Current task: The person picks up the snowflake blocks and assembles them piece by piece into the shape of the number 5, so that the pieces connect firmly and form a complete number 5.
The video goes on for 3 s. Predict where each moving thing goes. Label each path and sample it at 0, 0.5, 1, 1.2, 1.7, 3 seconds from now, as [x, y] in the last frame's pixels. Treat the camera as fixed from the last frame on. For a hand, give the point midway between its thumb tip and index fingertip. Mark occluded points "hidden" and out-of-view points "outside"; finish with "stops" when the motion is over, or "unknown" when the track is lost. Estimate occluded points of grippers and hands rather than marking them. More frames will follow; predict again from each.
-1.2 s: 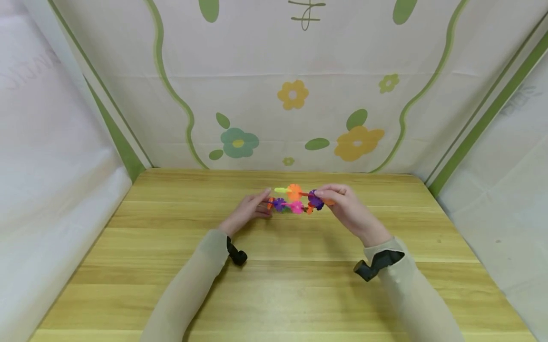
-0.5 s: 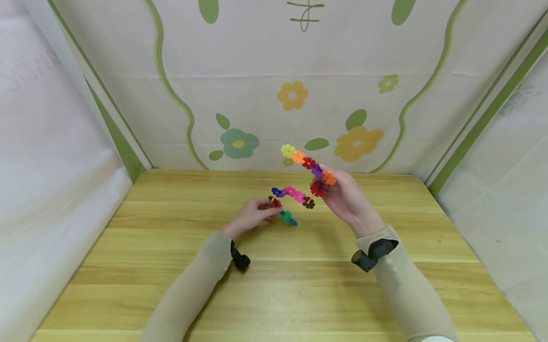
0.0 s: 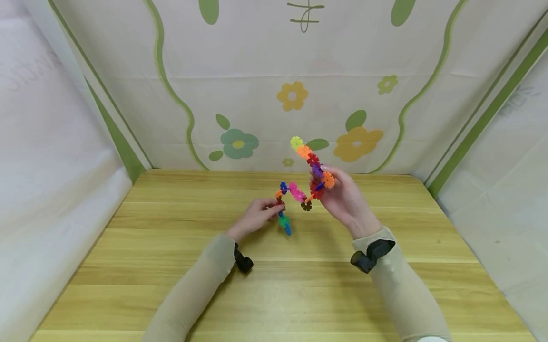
multicolored snowflake block number 5: [298, 194] [299, 192] [305, 190] [303, 192] [298, 199] [293, 216]
left hand: [283, 209] [286, 209] [288, 182] [296, 180] [287, 170] [275, 185]
right hand: [321, 167] [324, 164] [313, 166] [308, 168] [300, 179] [306, 225]

